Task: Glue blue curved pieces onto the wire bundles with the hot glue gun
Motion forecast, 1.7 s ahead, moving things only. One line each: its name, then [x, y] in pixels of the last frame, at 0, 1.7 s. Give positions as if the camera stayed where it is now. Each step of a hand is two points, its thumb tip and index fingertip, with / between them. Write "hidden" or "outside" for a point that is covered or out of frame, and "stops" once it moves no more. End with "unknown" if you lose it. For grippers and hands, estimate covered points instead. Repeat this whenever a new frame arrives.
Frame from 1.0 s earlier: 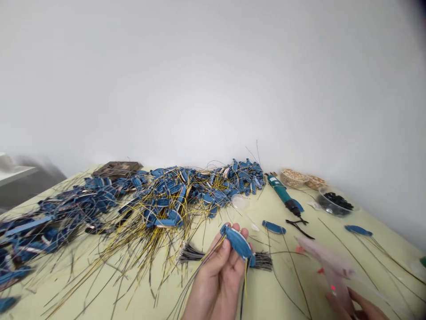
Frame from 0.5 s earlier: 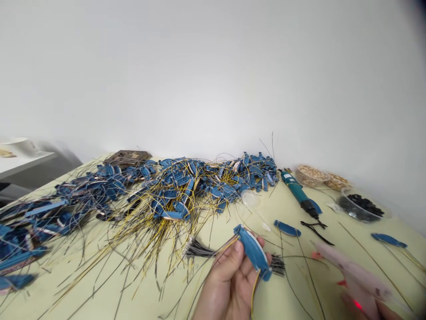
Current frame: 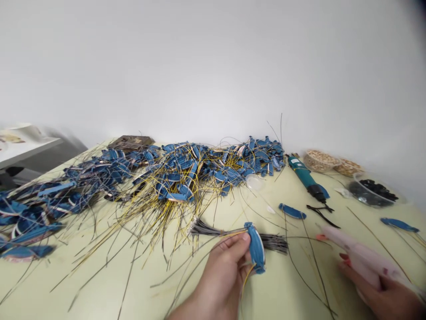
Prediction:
left hand: [252, 234]/[252, 239] [261, 248]/[253, 243]

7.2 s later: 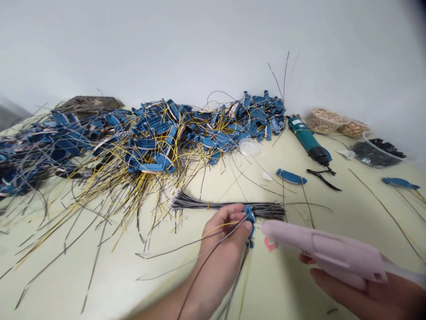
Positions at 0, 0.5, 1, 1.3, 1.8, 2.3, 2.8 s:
pink hot glue gun: hidden hidden [316, 249] [315, 248] [311, 247] [305, 250] [307, 251]
left hand: [254, 222]/[249, 210] [253, 221]/[248, 211] [256, 221]/[249, 213] [252, 219]/[251, 211] [252, 220]/[247, 212] [251, 218]/[239, 208] [251, 221]/[238, 209]

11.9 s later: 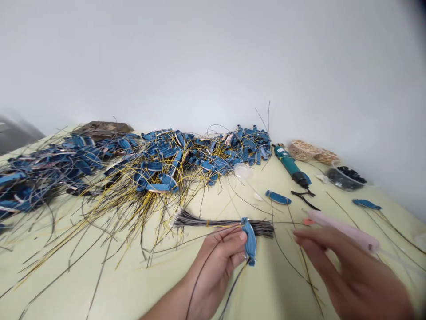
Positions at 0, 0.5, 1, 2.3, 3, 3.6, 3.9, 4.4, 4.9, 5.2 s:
blue curved piece with wires: [250, 241] [256, 253] [258, 258] [258, 258] [252, 248] [247, 239] [247, 239] [248, 240] [257, 247] [259, 257]
left hand: [248, 236]/[247, 231] [259, 245]/[255, 238] [261, 253]/[254, 247] [262, 253]/[257, 242] [252, 241]/[250, 235] [245, 232]/[244, 229] [247, 232]/[247, 227] [247, 233]/[247, 227] [255, 247]/[258, 231] [268, 276]/[265, 236]

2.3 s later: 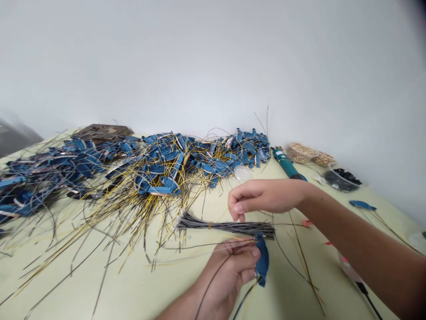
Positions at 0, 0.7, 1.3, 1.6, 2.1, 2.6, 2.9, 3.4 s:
blue curved piece with wires: [262, 259] [256, 249] [250, 240] [251, 241] [251, 241] [261, 248] [264, 257] [263, 258]
left hand: [266, 254]/[260, 244] [256, 243]/[253, 237] [248, 234]/[247, 230] [251, 234]/[251, 229] [251, 234]/[250, 228] [260, 248]/[262, 232] [274, 275]/[269, 237] [270, 279]/[260, 239]
right hand: [235, 214]/[240, 222] [294, 172]/[301, 182] [306, 199]/[291, 190] [276, 226]/[273, 227] [257, 238]/[258, 249] [260, 236]/[263, 249] [260, 241]/[267, 255] [286, 225]/[280, 237]

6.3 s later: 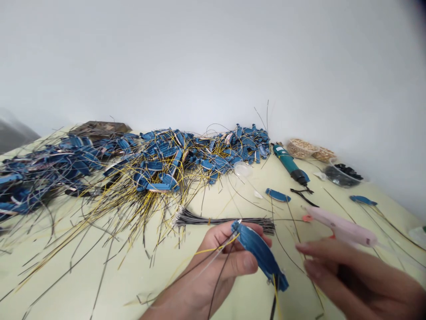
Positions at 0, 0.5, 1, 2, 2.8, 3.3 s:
blue curved piece with wires: [261, 254] [273, 279] [274, 282] [271, 277] [275, 299] outside
left hand: [258, 262]/[254, 232] [279, 302]/[275, 264] [278, 309]/[277, 269] [274, 289]/[280, 262] [259, 287]/[290, 288] [268, 287]/[293, 318]
right hand: [301, 251]/[293, 240] [257, 228]/[252, 234] [261, 243]/[254, 242] [261, 225]/[255, 232] [300, 270]/[268, 219] [341, 296]/[340, 280]

